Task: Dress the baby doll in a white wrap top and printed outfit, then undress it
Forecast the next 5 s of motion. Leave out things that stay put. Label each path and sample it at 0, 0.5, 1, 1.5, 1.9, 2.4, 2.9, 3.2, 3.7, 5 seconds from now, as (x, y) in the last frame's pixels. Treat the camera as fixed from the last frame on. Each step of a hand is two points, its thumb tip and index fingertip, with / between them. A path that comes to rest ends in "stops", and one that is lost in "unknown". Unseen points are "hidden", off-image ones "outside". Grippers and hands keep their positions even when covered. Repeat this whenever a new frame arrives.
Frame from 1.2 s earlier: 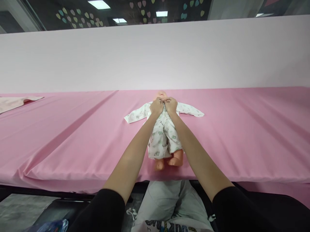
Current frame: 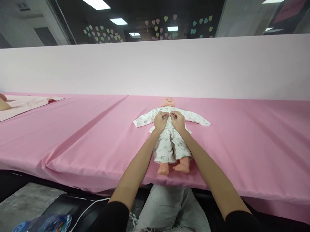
left hand: (168, 114)/(169, 114) (168, 115)/(169, 114) (168, 114)/(168, 114) (171, 117)/(171, 115) (171, 121)/(171, 120) (169, 120)/(169, 123) (172, 120)/(170, 121) (170, 120)/(171, 124) (170, 120)/(171, 123) (173, 124)/(171, 122)
right hand: (171, 114)/(169, 115) (171, 115)/(169, 114) (171, 115)/(171, 115) (173, 119)/(171, 116) (173, 123)/(170, 121) (172, 122)/(171, 123) (173, 121)/(174, 124) (173, 123)/(173, 124) (170, 121)/(173, 122) (177, 123)/(172, 123)

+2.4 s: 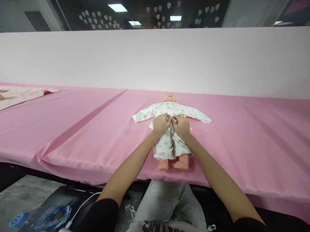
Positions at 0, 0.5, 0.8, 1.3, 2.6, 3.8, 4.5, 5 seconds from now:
left hand: (169, 116)/(169, 119) (173, 116)/(171, 117) (171, 116)/(171, 120) (170, 116)/(171, 119) (173, 120)/(171, 117) (140, 112)/(138, 104) (170, 117)/(169, 109) (170, 117)/(167, 111)
right hand: (172, 119)/(171, 119) (173, 117)/(174, 120) (173, 119)/(173, 120) (171, 117)/(173, 118) (177, 119)/(173, 119) (202, 116)/(206, 110) (175, 113)/(177, 107) (175, 117)/(179, 112)

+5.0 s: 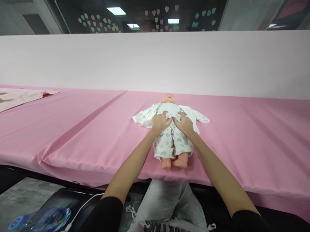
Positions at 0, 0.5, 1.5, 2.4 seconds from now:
white printed baby pants: (172, 137) (174, 141) (174, 143) (174, 152)
left hand: (169, 118)/(166, 112) (171, 121)/(169, 121) (172, 138)/(164, 137) (174, 165)/(166, 150)
right hand: (174, 118)/(178, 113) (174, 123)/(179, 124) (176, 138)/(179, 135) (181, 165)/(184, 147)

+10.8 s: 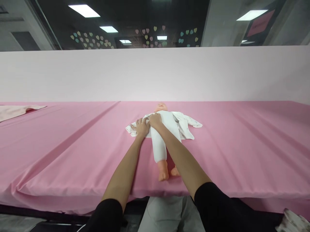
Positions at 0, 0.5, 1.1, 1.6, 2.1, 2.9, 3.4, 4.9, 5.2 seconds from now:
left hand: (148, 121)/(148, 119) (145, 120)/(141, 118) (140, 127)/(137, 123) (136, 128)/(137, 123) (137, 128)/(133, 123) (133, 129)/(131, 122) (133, 128)/(130, 123) (131, 125)/(131, 119) (158, 125)/(157, 120)
right hand: (151, 119)/(150, 119) (148, 122)/(149, 119) (145, 122)/(143, 121) (144, 122)/(143, 121) (142, 123)/(143, 119) (143, 123)/(138, 120) (143, 121)/(138, 117) (176, 118)/(174, 120) unknown

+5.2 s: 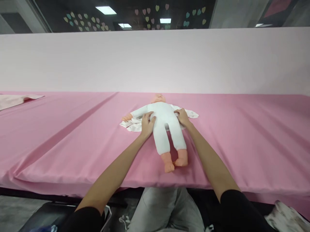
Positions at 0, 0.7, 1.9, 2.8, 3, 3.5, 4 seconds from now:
baby doll with white cloth body: (164, 117) (162, 117) (150, 116) stops
white printed long-sleeve baby top: (162, 118) (160, 119) (171, 121) stops
left hand: (155, 117)/(154, 112) (159, 119)/(148, 112) (144, 117)/(138, 111) (145, 117)/(137, 112) (145, 117)/(138, 112) (145, 116)/(141, 113) (146, 116)/(141, 112)

